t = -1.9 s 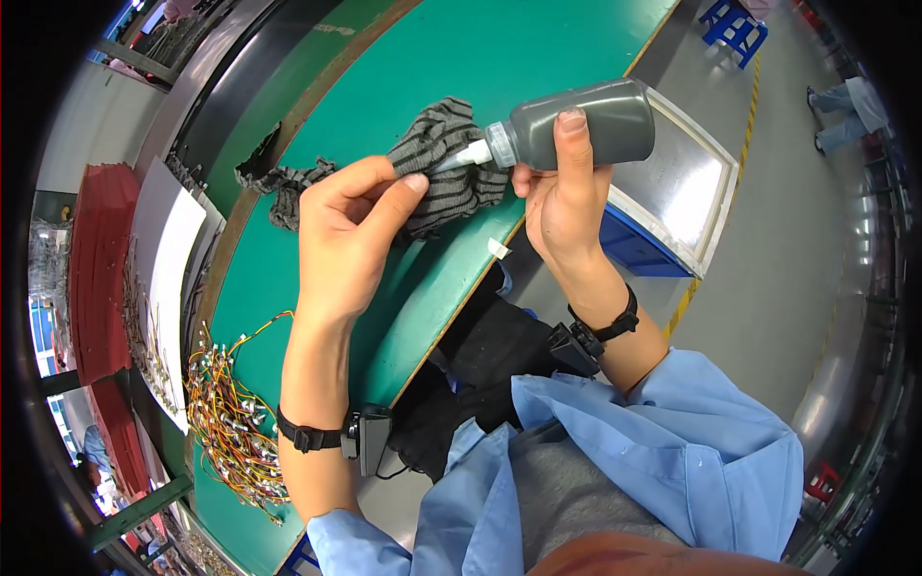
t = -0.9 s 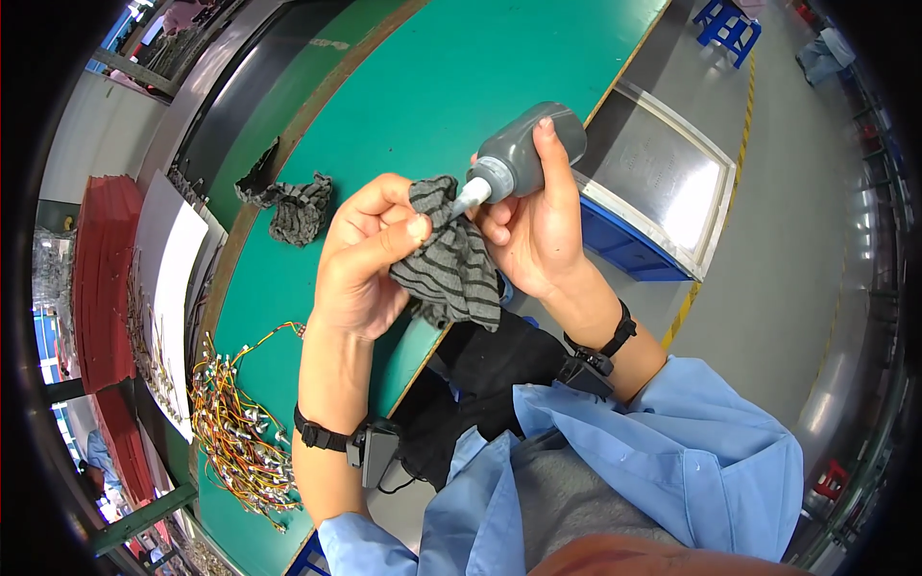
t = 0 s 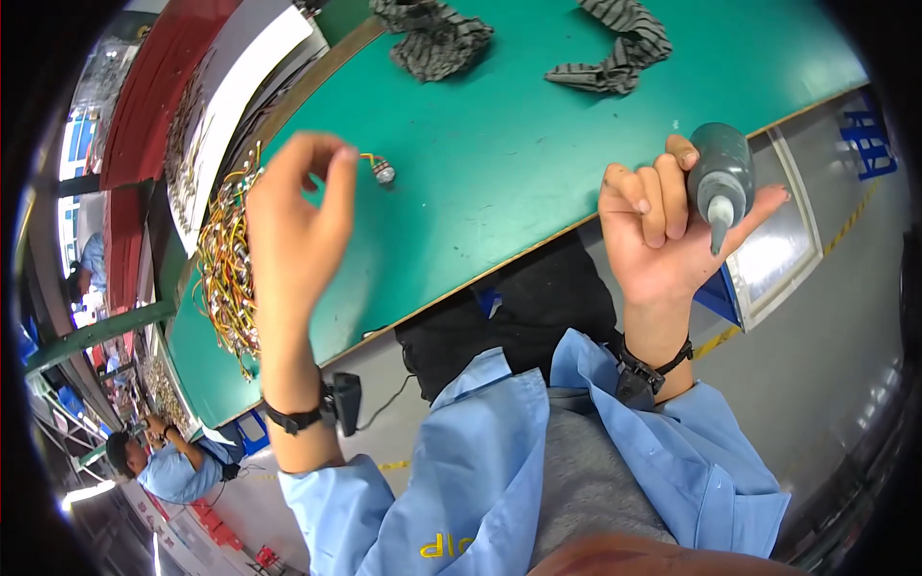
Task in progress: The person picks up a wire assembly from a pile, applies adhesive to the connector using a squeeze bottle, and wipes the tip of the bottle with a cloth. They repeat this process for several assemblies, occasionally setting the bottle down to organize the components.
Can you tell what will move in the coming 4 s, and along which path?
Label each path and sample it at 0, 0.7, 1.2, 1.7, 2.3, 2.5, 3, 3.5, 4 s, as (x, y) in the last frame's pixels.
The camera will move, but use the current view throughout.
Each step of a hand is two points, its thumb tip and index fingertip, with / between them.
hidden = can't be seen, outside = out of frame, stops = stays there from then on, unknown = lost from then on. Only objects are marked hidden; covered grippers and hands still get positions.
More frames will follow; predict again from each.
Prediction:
dark squeeze bottle with nozzle: (720, 176) (494, 183) (463, 184) (491, 217) (450, 266) stops
wire assembly with potentiometer: (369, 158) (402, 212) (339, 207) (341, 225) (341, 239) stops
left hand: (357, 151)/(345, 148) (400, 258)/(392, 239) (394, 273)/(379, 251) (381, 281)/(362, 254) (388, 294)/(363, 265) stops
right hand: (780, 192)/(694, 163) (589, 139)/(461, 137) (511, 205)/(421, 162) (504, 284)/(491, 132) (480, 385)/(434, 220) (460, 379)/(436, 215) (456, 352)/(440, 223) (465, 347)/(442, 218) (461, 351)/(446, 217)

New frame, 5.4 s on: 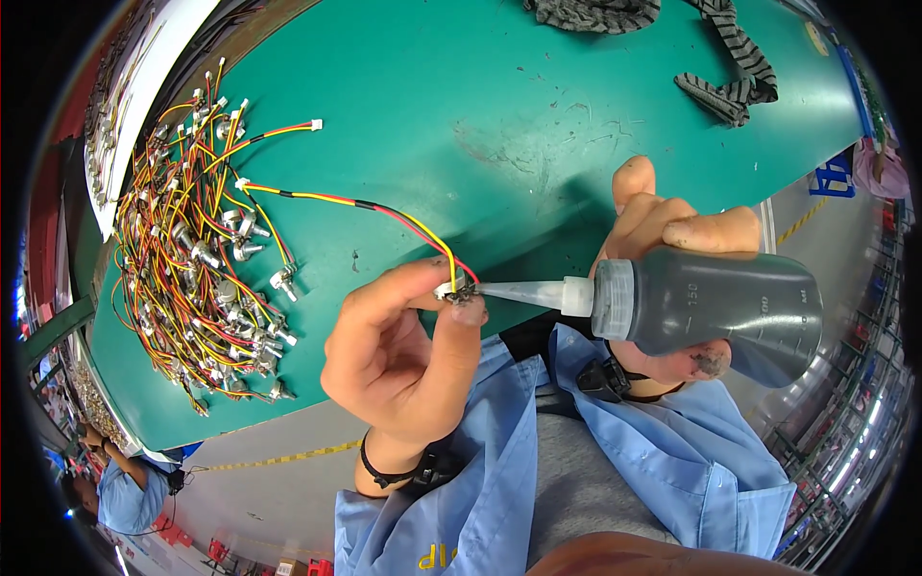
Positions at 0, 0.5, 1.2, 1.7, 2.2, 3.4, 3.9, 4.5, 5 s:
dark squeeze bottle with nozzle: (691, 305) (689, 296) (692, 301) (696, 302) (694, 299) (700, 201) (649, 242) (673, 224) (766, 179)
wire assembly with potentiometer: (377, 207) (376, 206) (381, 209) (381, 208) (377, 212) (385, 177) (382, 188) (376, 179) outside
left hand: (458, 304)/(429, 266) (449, 306)/(424, 268) (456, 302)/(417, 258) (457, 306)/(416, 260) (449, 305)/(411, 262) (430, 284)/(421, 236) (440, 293)/(414, 243) (440, 288)/(411, 239) (145, 50)/(160, 9)
right hand: (706, 410)/(680, 242) (698, 397)/(669, 234) (691, 427)/(670, 234) (690, 426)/(671, 231) (689, 418)/(673, 227) (786, 258)/(687, 139) (732, 262)/(596, 185) (745, 241)/(637, 158) (805, 199)/(751, 129)

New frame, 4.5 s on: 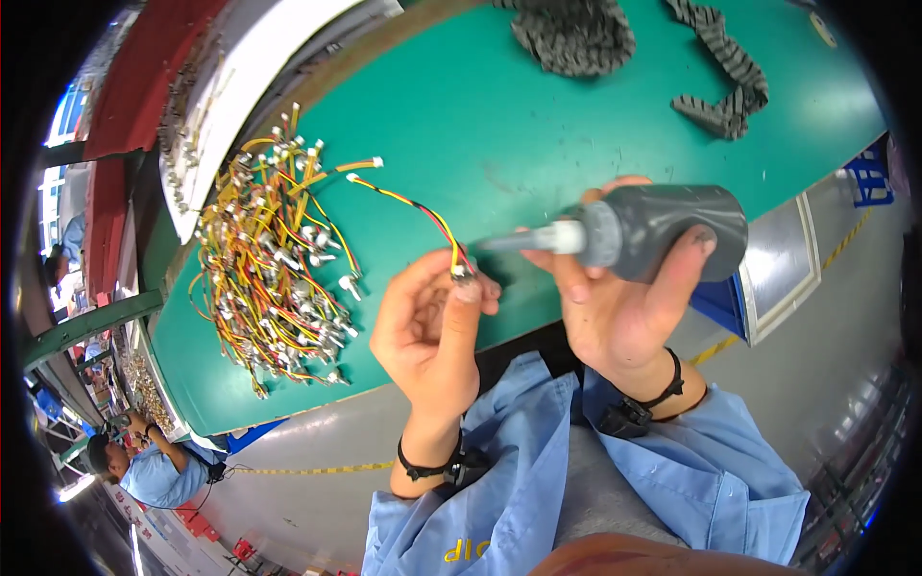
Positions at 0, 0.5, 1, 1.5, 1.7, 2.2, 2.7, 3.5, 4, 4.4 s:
dark squeeze bottle with nozzle: (651, 233) (756, 185) (756, 177) (753, 174) (754, 173) (755, 175) (756, 172) (759, 174) (704, 206) (680, 221)
wire assembly with potentiometer: (422, 209) (303, 46) (198, 50) (198, 57) (192, 61) (200, 64) hidden hidden hidden hidden
wire assembly with potentiometer: (324, 174) (324, 174) (324, 174) (324, 174) (324, 174) (324, 174) (324, 174) (324, 174) (299, 162) (174, 170)
left hand: (468, 290)/(447, 252) (240, 100)/(246, 69) (167, 76)/(180, 56) (165, 86)/(185, 62) (163, 87)/(183, 61) (180, 96)/(190, 79) (190, 96)/(189, 90) (250, 178)/(247, 156) (270, 195)/(265, 174) (180, 187)/(191, 182)
right hand: (722, 242)/(615, 182) (799, 198)/(737, 140) (786, 187)/(732, 133) (783, 181)/(736, 134) (782, 177)/(737, 133) (785, 177)/(740, 139) (786, 177)/(738, 132) (811, 184)/(733, 143) (770, 197)/(689, 224) (734, 193)/(668, 237)

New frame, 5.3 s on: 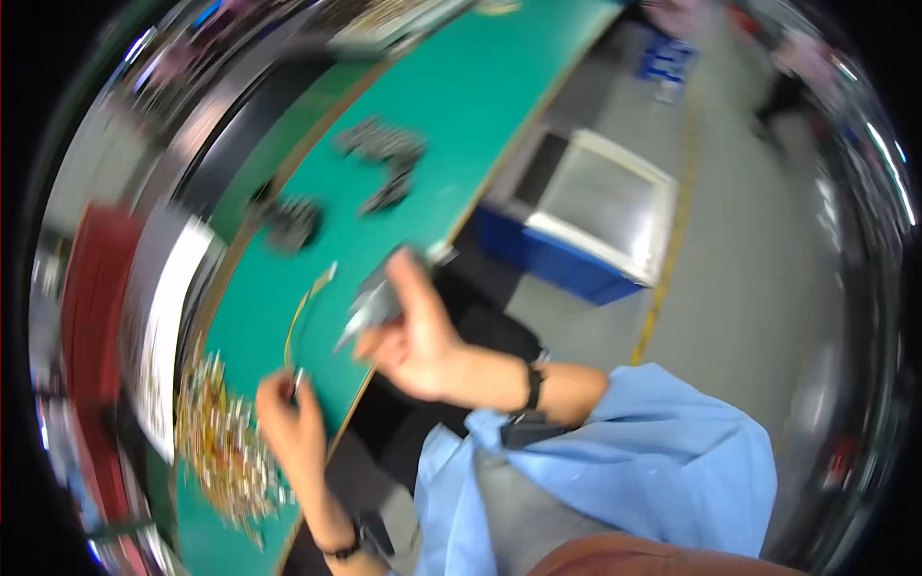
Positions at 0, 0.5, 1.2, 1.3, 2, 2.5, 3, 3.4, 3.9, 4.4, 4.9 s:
dark squeeze bottle with nozzle: (380, 297) (311, 328) (361, 299) (363, 282) (407, 271) (406, 271) (399, 274) (394, 277) (387, 281) (340, 359) (380, 399)
wire assembly with potentiometer: (298, 317) (325, 382) (235, 439) (159, 479) hidden hidden hidden hidden (174, 384) (315, 383) (327, 401)
left hand: (304, 378)/(294, 376) (338, 384)/(324, 375) (262, 476)/(259, 446) (189, 513)/(178, 467) unknown
right hand: (409, 254)/(376, 292) (298, 315)/(292, 334) (370, 249)/(334, 315) (378, 241)/(340, 302) (428, 228)/(383, 285) (423, 227)/(378, 279) (427, 227)/(376, 284) (418, 218)/(370, 275) (419, 233)/(363, 289) (454, 353)/(327, 339) (442, 436)/(332, 344)

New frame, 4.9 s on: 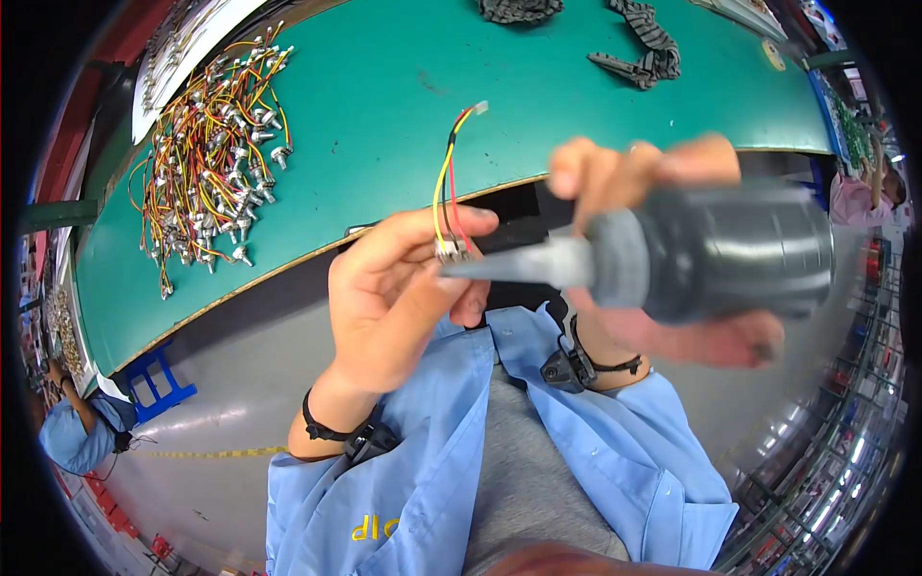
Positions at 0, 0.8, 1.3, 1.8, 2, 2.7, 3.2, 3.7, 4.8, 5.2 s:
dark squeeze bottle with nozzle: (699, 256) (699, 305) (700, 309) (700, 306) (699, 307) (699, 310) (695, 302) (697, 297) stops
wire assembly with potentiometer: (447, 176) (461, 220) (465, 222) (465, 221) (464, 220) (434, 206) (398, 206) (406, 204) (456, 216) (459, 213)
left hand: (456, 267)/(474, 216) (480, 311)/(485, 255) (490, 316)/(487, 260) (487, 316)/(490, 263) (487, 316)/(490, 263) (481, 299)/(476, 246) (467, 273)/(466, 227) (470, 276)/(469, 226) (483, 299)/(485, 246) (483, 292)/(487, 234)
right hand: (762, 359)/(677, 139) (743, 403)/(697, 238) (739, 399)/(695, 246) (739, 393)/(695, 245) unknown

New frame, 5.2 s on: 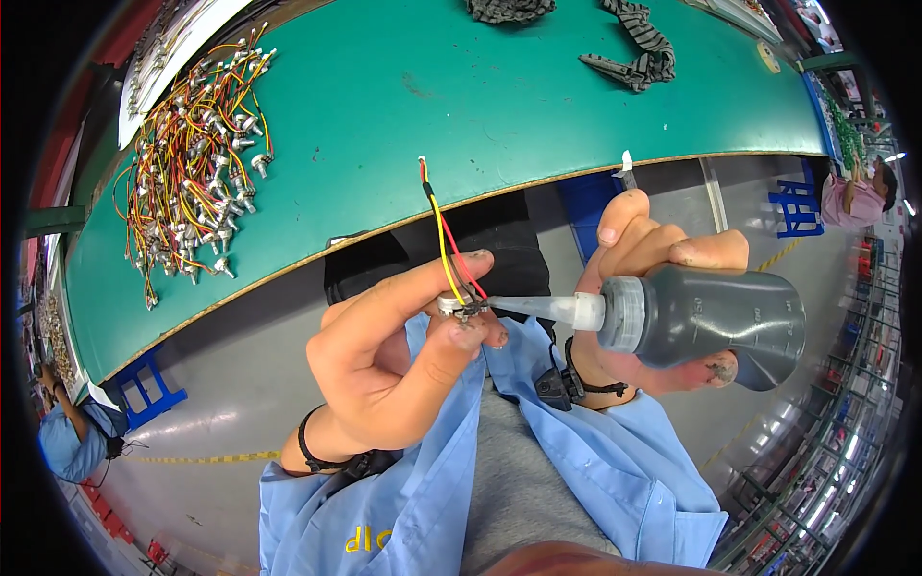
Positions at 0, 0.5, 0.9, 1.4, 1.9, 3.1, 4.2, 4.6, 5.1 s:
dark squeeze bottle with nozzle: (696, 317) (712, 291) (696, 227) (659, 187) (657, 211) (668, 220) (618, 162) (668, 143) (616, 90)
wire assembly with potentiometer: (442, 230) (465, 228) (458, 212) (401, 210) (402, 219) (414, 225) (431, 198) (456, 172) hidden
left hand: (468, 314)/(472, 252) (460, 320)/(481, 239) (449, 300)/(480, 225) (410, 303)/(435, 234) (418, 316)/(434, 242) (425, 318)/(444, 249) (413, 297)/(439, 219) (381, 204)/(389, 165) unknown
right hand: (722, 399)/(690, 258) (754, 369)/(705, 235) (764, 266)/(681, 165) (753, 229)/(614, 146) (717, 292)/(632, 175) (756, 307)/(629, 161) (710, 164)/(582, 119) (754, 163)/(615, 89) (664, 88)/(589, 67)

